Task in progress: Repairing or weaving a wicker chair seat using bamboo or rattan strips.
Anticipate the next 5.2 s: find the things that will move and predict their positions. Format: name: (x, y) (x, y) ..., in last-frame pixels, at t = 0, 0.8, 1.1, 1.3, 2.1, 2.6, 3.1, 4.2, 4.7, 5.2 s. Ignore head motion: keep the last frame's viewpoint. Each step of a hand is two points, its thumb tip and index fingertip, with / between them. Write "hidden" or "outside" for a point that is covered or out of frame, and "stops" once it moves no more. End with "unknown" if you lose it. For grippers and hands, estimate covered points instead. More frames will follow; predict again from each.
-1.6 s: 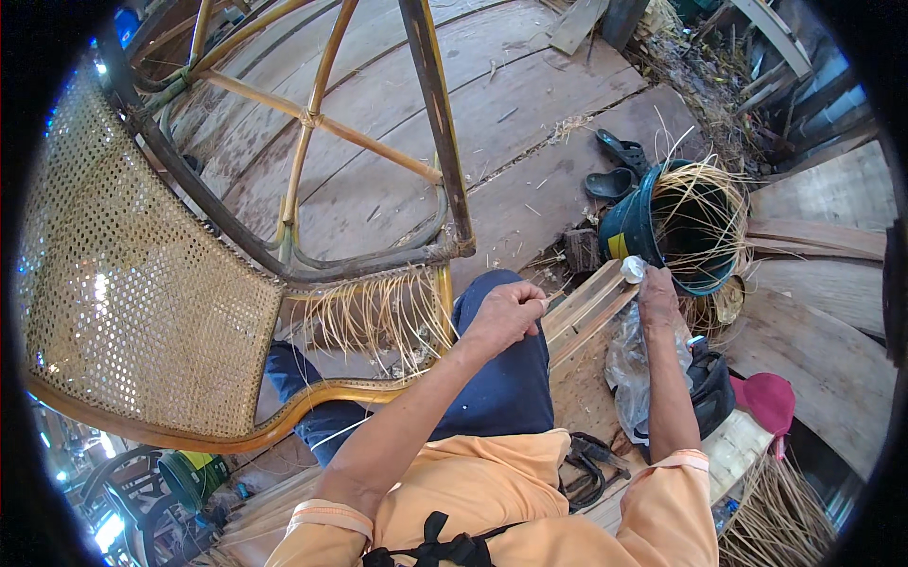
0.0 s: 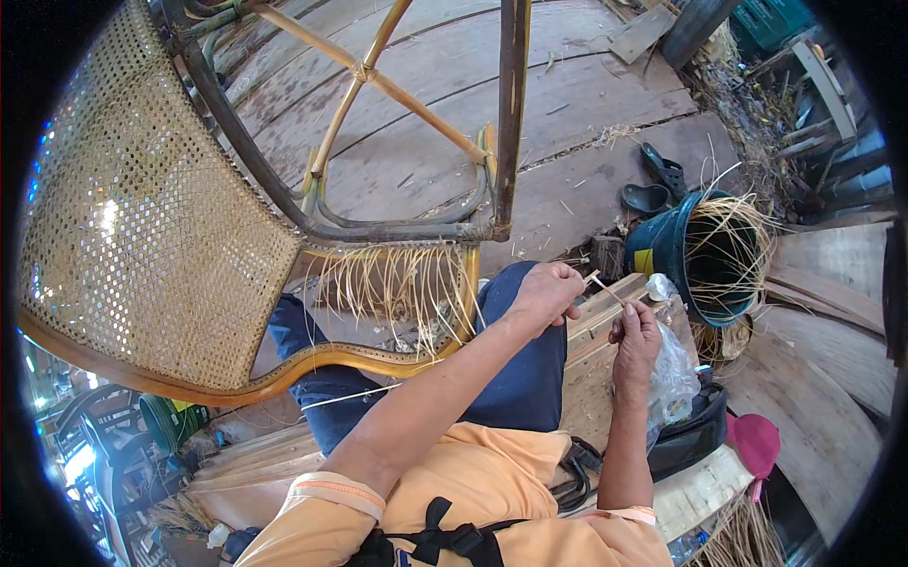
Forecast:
long thin rattan strip: (587, 278) (588, 281) (588, 280) (588, 281) (427, 258) hidden hidden hidden (297, 222) hidden
left hand: (580, 285)/(580, 291) (579, 287)/(579, 291) (578, 289)/(578, 293) (580, 289)/(578, 293) (423, 271)/(425, 271) (274, 242)/(277, 241) (325, 241)/(326, 240) (328, 244)/(327, 246) (331, 244)/(328, 244) (325, 247)/(321, 245)
right hand: (630, 305)/(625, 303) (628, 308)/(626, 301) (626, 308)/(626, 301) (628, 310)/(627, 303) (690, 306)/(691, 302) (689, 312)/(702, 301) (567, 338)/(566, 329) (564, 333)/(564, 324) (563, 327)/(564, 317) (662, 368)/(663, 361)

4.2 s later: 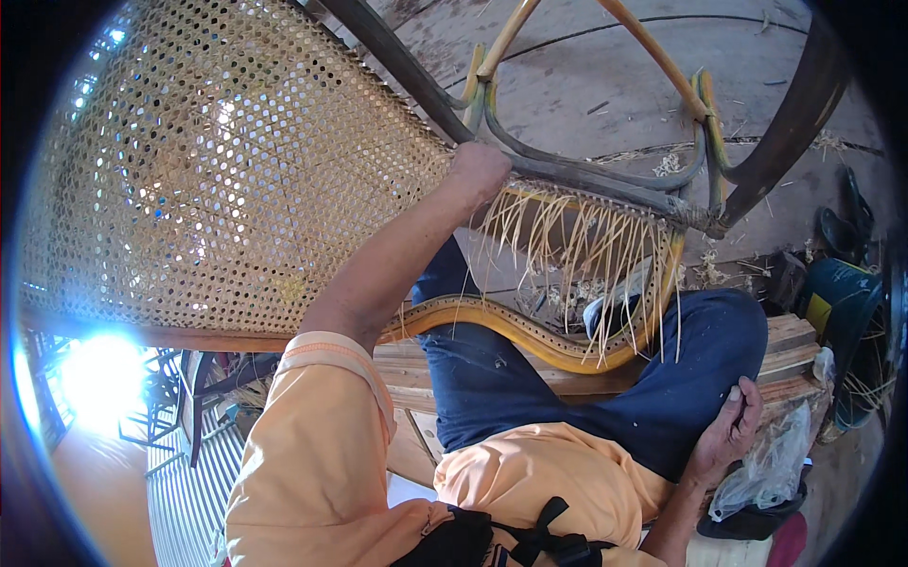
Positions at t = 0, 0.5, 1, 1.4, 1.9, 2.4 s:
left hand: (493, 171)/(491, 172) (496, 170)/(493, 170) (488, 173)/(482, 168) (480, 171)/(472, 170) (467, 164)/(479, 178) (487, 182)/(473, 181)
right hand: (737, 393)/(741, 381) (741, 386)/(745, 374) (785, 460)/(788, 452) (694, 504)/(695, 499) (726, 517)/(730, 513) (779, 505)/(786, 501)

